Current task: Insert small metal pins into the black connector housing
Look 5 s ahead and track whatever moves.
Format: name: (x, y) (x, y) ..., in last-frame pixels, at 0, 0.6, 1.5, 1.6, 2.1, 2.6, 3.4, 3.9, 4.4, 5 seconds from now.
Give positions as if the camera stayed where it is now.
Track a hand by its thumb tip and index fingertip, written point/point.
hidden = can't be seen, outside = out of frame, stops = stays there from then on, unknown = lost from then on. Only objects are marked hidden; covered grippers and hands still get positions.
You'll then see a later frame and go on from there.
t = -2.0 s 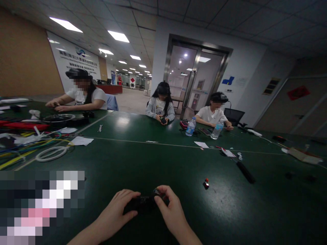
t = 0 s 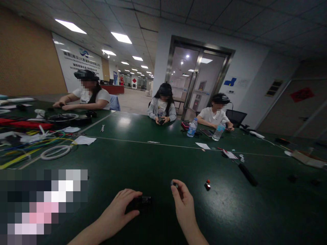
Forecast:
small metal pin piece: (173, 184) (172, 184) (173, 185) (173, 186) (176, 183) (174, 185) (165, 189) (160, 192) (151, 200) (150, 201)
left hand: (136, 212)/(143, 195) (137, 212)/(143, 196) (137, 210)/(143, 195) (137, 210)/(143, 195) (137, 207)/(142, 191) (137, 206)/(143, 190) (142, 207)/(148, 192) stops
right hand: (173, 187)/(171, 182) (172, 188)/(170, 184) (173, 189)/(171, 183) (173, 189)/(171, 184) (175, 186)/(174, 181) (174, 187)/(173, 182) (167, 190)/(165, 185) (161, 194)/(160, 189) (154, 204)/(149, 201) (152, 207)/(148, 201)

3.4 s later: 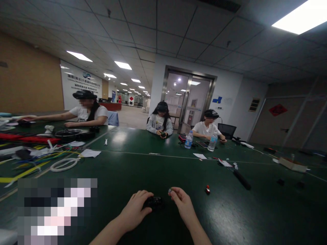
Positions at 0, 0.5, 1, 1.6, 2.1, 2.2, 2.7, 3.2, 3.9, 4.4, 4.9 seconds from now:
small metal pin piece: (170, 191) (166, 194) (158, 201) (157, 203) (157, 203) (157, 203) (157, 203) (157, 200) stops
left hand: (150, 209)/(155, 195) (150, 209)/(155, 195) (150, 210)/(155, 196) (150, 210)/(155, 196) (150, 208)/(155, 196) (150, 208)/(155, 196) (150, 208)/(155, 196) (150, 204)/(154, 196) (150, 203)/(153, 191) (153, 204)/(155, 194) (152, 202)/(154, 198)
right hand: (172, 191)/(169, 189) (167, 194)/(165, 191) (161, 205)/(157, 202) (159, 208)/(155, 203) (160, 208)/(155, 201) (160, 207)/(155, 202) (163, 201)/(155, 200) (165, 199)/(159, 194) (161, 203)/(159, 192) (161, 201)/(157, 194) (159, 203)/(157, 194)

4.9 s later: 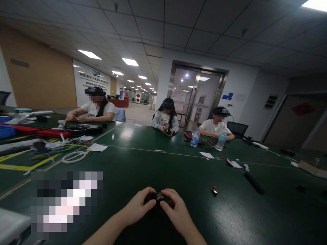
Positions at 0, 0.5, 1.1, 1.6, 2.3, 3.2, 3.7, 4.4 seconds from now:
small metal pin piece: (160, 197) (159, 199) (160, 198) (166, 190) (173, 186) stops
left hand: (155, 201)/(157, 196) (156, 202)/(158, 196) (155, 202)/(158, 197) (155, 201)/(157, 196) (155, 198)/(156, 190) stops
right hand: (163, 202)/(160, 193) (162, 203)/(159, 193) (163, 201)/(159, 192) (168, 193)/(165, 188) (176, 187)/(173, 183) (176, 188)/(176, 182) (177, 189)/(176, 183) (174, 190)/(174, 183)

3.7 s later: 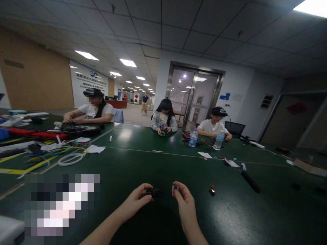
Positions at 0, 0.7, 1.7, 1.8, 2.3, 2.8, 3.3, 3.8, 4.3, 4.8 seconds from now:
small metal pin piece: (174, 187) (172, 188) (170, 188) (167, 189) (158, 197) (158, 199) (157, 196) stops
left hand: (152, 196)/(154, 189) (150, 198)/(154, 189) (153, 199)/(156, 191) (153, 200)/(156, 191) (154, 203)/(157, 194) (154, 202)/(156, 193) stops
right hand: (175, 189)/(174, 183) (172, 190)/(173, 183) (171, 190)/(171, 182) (168, 193)/(168, 184) (161, 202)/(158, 193) (160, 206)/(158, 196) (161, 204)/(157, 193) (161, 202)/(159, 190) (162, 201)/(161, 188) (160, 203)/(160, 190)

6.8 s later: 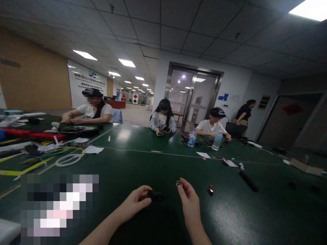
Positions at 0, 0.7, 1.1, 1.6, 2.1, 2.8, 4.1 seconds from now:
black connector housing: (153, 195) (153, 195) (154, 195) (152, 200) (155, 202) (153, 202) (153, 199)
small metal pin piece: (178, 184) (182, 183) (183, 183) (181, 183) (174, 188) (158, 203) (157, 198)
left hand: (152, 200)/(154, 193) (152, 199)/(154, 193) (152, 199)/(154, 193) (152, 205)/(154, 194) (152, 210)/(155, 197) (151, 209)/(156, 197) (149, 202)/(153, 192)
right hand: (180, 185)/(181, 179) (183, 185)/(185, 179) (184, 184)/(186, 179) (182, 185)/(183, 180) (174, 189)/(175, 183) (162, 209)/(157, 199) (164, 208)/(161, 194)

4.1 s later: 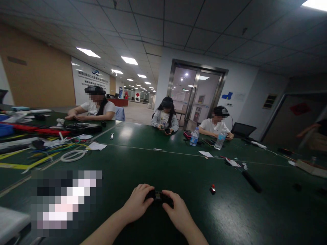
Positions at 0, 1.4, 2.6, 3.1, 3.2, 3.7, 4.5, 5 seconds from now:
small metal pin piece: (158, 195) (158, 195) (160, 194) (176, 183) (179, 182) (186, 183) (187, 184) (188, 180)
right hand: (165, 205)/(162, 191) (162, 204)/(160, 192) (165, 197)/(162, 189) (177, 186)/(176, 179) (181, 184)/(180, 178) (189, 182)/(188, 178) (190, 182)/(187, 181) (190, 183)/(191, 178)

